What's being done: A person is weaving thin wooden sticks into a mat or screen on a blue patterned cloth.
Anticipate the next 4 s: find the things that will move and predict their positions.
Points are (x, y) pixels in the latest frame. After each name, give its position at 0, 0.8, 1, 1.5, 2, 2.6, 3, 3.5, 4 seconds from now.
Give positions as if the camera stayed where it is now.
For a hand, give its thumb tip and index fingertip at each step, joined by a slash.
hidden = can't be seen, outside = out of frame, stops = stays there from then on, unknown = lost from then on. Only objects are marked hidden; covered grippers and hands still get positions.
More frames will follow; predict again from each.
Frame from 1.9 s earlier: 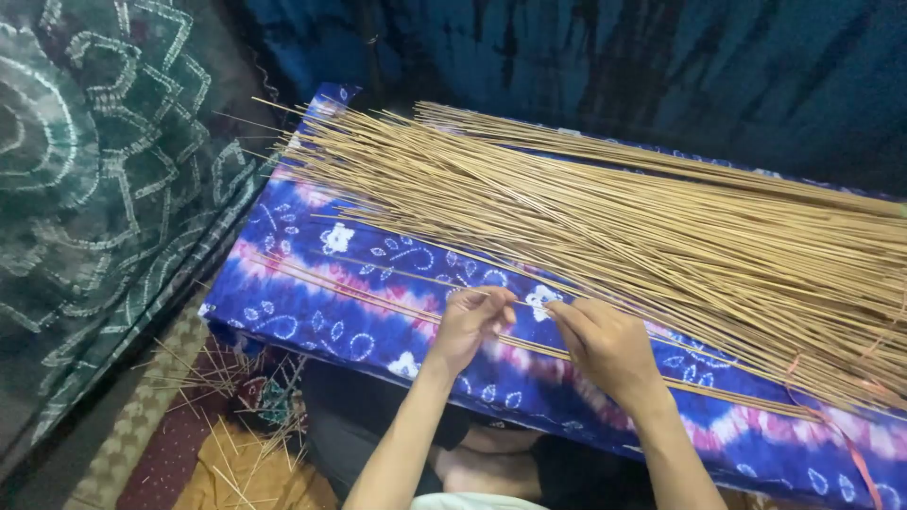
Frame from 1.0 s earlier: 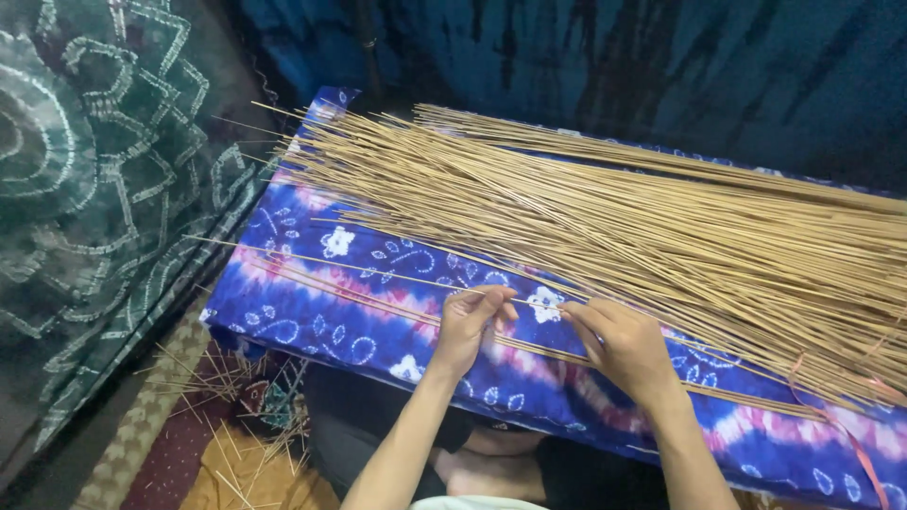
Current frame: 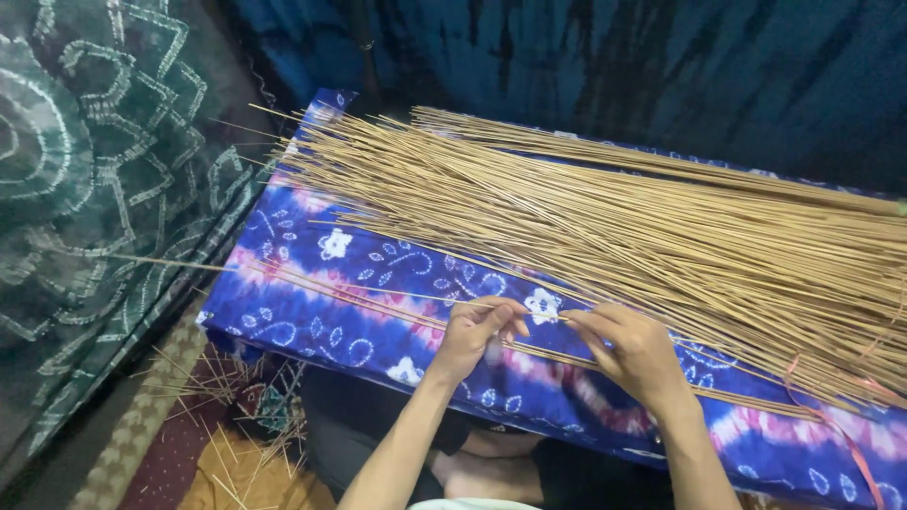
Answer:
thin wooden stick: (397, 293) (355, 315) (333, 289) (316, 340) (303, 279) (294, 281) (297, 304) (318, 308) (355, 283)
left hand: (509, 309)/(524, 307) (547, 333)/(564, 335) (517, 314)/(530, 315) (552, 341)/(567, 343) (565, 342)/(577, 345) (554, 331)/(571, 340) (540, 319)/(562, 326) (556, 333)/(574, 348) (487, 316)/(510, 287)
right hand: (584, 327)/(569, 319) (577, 344)/(567, 328) (596, 335)/(592, 321) (579, 346)/(570, 333) (581, 345)/(571, 334) (615, 329)/(599, 350) (570, 348)/(576, 338) (589, 335)/(582, 332) (639, 323)/(629, 328)

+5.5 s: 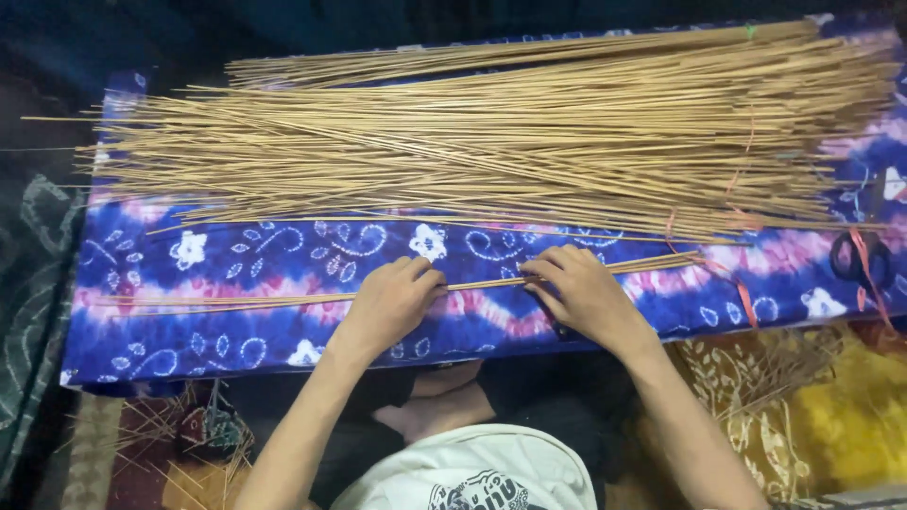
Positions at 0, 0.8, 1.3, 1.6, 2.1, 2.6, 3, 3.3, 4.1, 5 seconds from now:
wide red plastic string: (738, 285) (738, 285) (738, 228) (786, 240) (766, 170) (709, 146) (707, 99) stops
thin red plastic string: (744, 159) (744, 159) (744, 159) (744, 159) (744, 159) (744, 159) (744, 159) (748, 166) outside (621, 43)
left hand: (441, 290)/(437, 282) (630, 270)/(634, 267) (694, 255)/(721, 210) (724, 206)/(731, 197) (728, 147)/(725, 164) (628, 81)/(634, 89) (674, 141)/(674, 130) (701, 232)/(705, 221) (775, 79)/(780, 80) (564, 155)/(571, 138)
right hand: (530, 286)/(526, 273) (665, 262)/(681, 241) (732, 254)/(734, 234) (759, 205)/(765, 202) (793, 166)/(797, 150) (762, 141)/(752, 122) (754, 153)/(757, 138) (752, 227)/(738, 222) outside/(890, 12) (665, 158)/(666, 132)

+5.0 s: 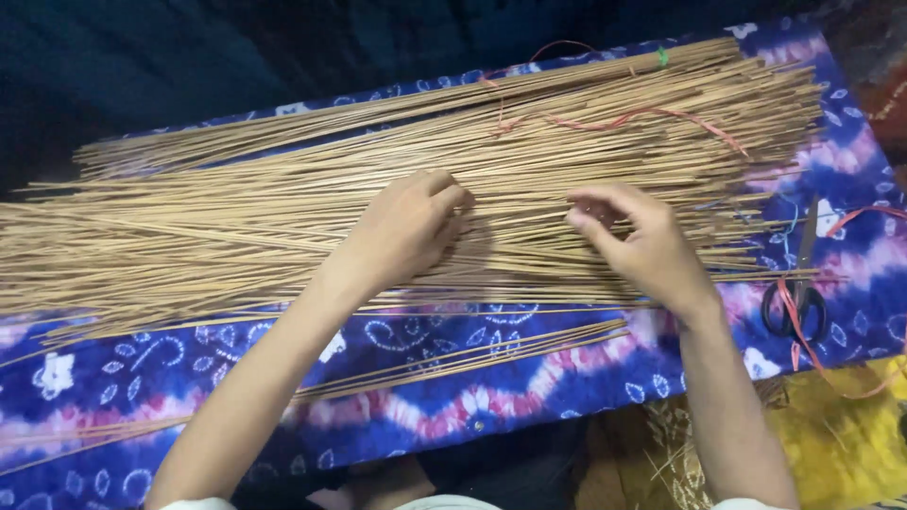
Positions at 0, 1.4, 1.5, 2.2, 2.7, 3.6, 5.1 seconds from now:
thin wooden stick: hidden (269, 315) (236, 324) (159, 397) (115, 422) (108, 435) (130, 425)
left hand: (456, 228)/(460, 208) (350, 292)/(370, 285) (312, 310)/(333, 295) (299, 349)/(310, 341) (326, 360)/(327, 357) (292, 369)/(300, 361) (333, 365)/(340, 359)
right hand: (568, 222)/(565, 194) (441, 277)/(415, 275) (446, 277)/(414, 276) (397, 319)/(378, 317) (399, 339)/(373, 339) (395, 338)/(371, 331) (374, 354)/(350, 352)

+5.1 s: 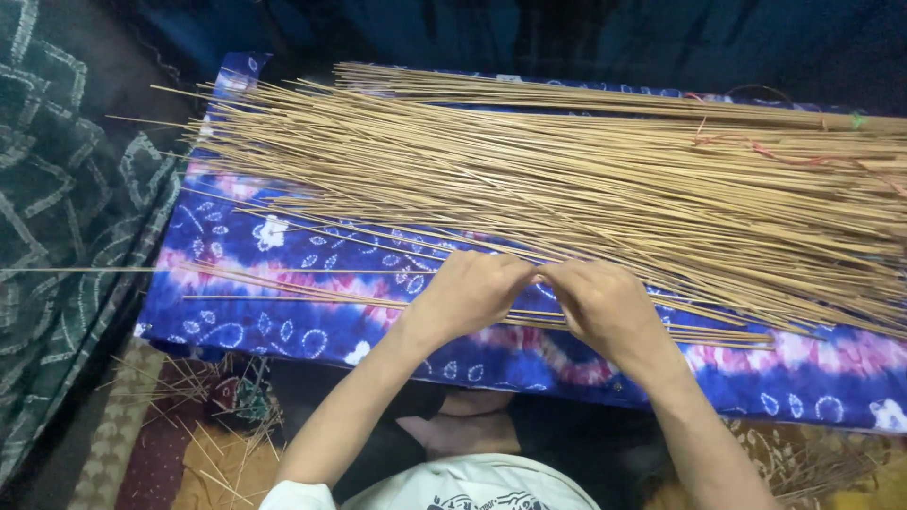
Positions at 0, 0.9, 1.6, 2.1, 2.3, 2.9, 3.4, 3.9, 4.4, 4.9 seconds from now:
thin wooden stick: (354, 271) (432, 273) (505, 288) (547, 286) (561, 286) (584, 291) (596, 296) (604, 297) (617, 304) (617, 300)
left hand: (524, 278)/(531, 276) (504, 285)/(507, 287) (492, 293)/(498, 291) (485, 287)/(484, 290) (476, 287)/(479, 287) (488, 294)/(491, 292) (488, 294)/(491, 295) (481, 300)/(489, 299) (477, 304)/(485, 302) (462, 291)/(478, 287)
right hand: (559, 281)/(540, 273) (563, 297)/(549, 293) (544, 299)/(530, 297) (542, 297)/(530, 295) (552, 295)/(539, 292) (540, 298)/(529, 299) (532, 297)/(521, 297) (519, 299)/(515, 306) (512, 301)/(509, 308) (518, 293)/(510, 296)

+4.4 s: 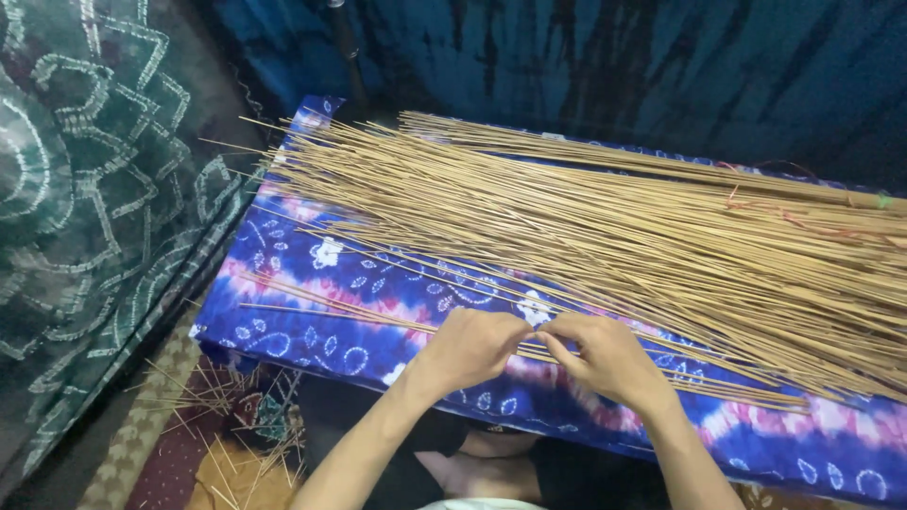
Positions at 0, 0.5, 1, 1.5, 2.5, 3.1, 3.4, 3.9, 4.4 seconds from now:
thin wooden stick: (652, 350) (653, 345) (658, 342) (643, 337) (575, 327) (427, 304) (395, 327) (348, 313) (318, 301)
left hand: (517, 338)/(524, 336) (506, 322)/(521, 320) (517, 307)/(536, 310) (486, 295)/(505, 298) (526, 312)/(541, 322) (543, 322)/(557, 333) (536, 326)/(552, 332) (541, 328)/(556, 333) (559, 331)/(573, 337)
right hand: (550, 337)/(546, 345) (557, 330)/(548, 333) (552, 326)/(542, 324) (564, 325)/(551, 322) (556, 334)/(544, 331) (562, 340)/(547, 340) (586, 338)/(574, 338) (590, 341)/(579, 344) (580, 341)/(569, 344)

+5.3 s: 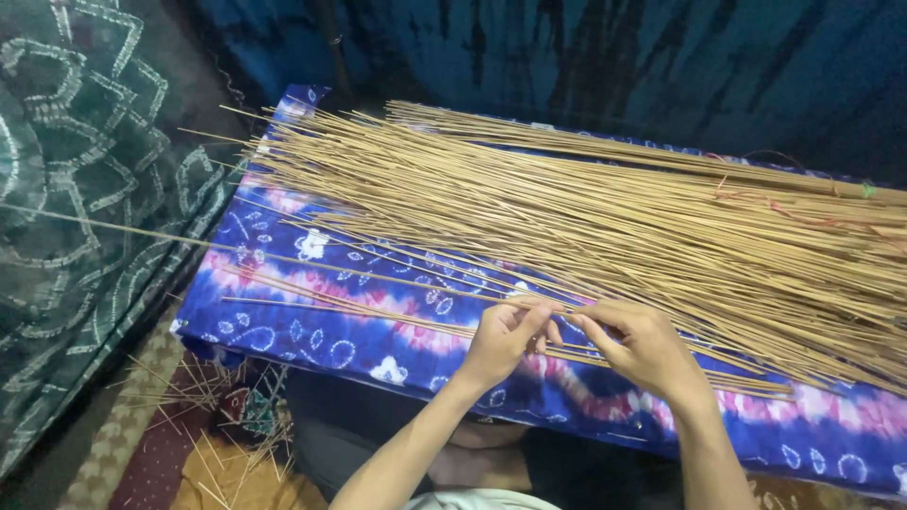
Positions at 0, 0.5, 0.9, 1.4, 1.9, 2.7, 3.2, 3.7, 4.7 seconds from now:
thin wooden stick: (291, 261) (329, 271) (344, 275) (353, 265) (328, 254) (331, 273) (331, 269) (323, 274) (342, 278)
left hand: (548, 306)/(561, 305) (518, 297)/(529, 295) (511, 296)/(525, 298) (543, 295)/(559, 297) (567, 329)/(576, 323) (543, 318)/(561, 325) (552, 323)/(541, 329) (549, 326)/(551, 330) (523, 322)/(527, 331)
right hand: (585, 325)/(571, 324) (635, 304)/(627, 295) (629, 306)/(617, 306) (652, 283)/(639, 341) (593, 310)/(582, 322) (598, 316)/(586, 329) (586, 318)/(574, 333) (587, 321)/(573, 326) (603, 340)/(591, 334)

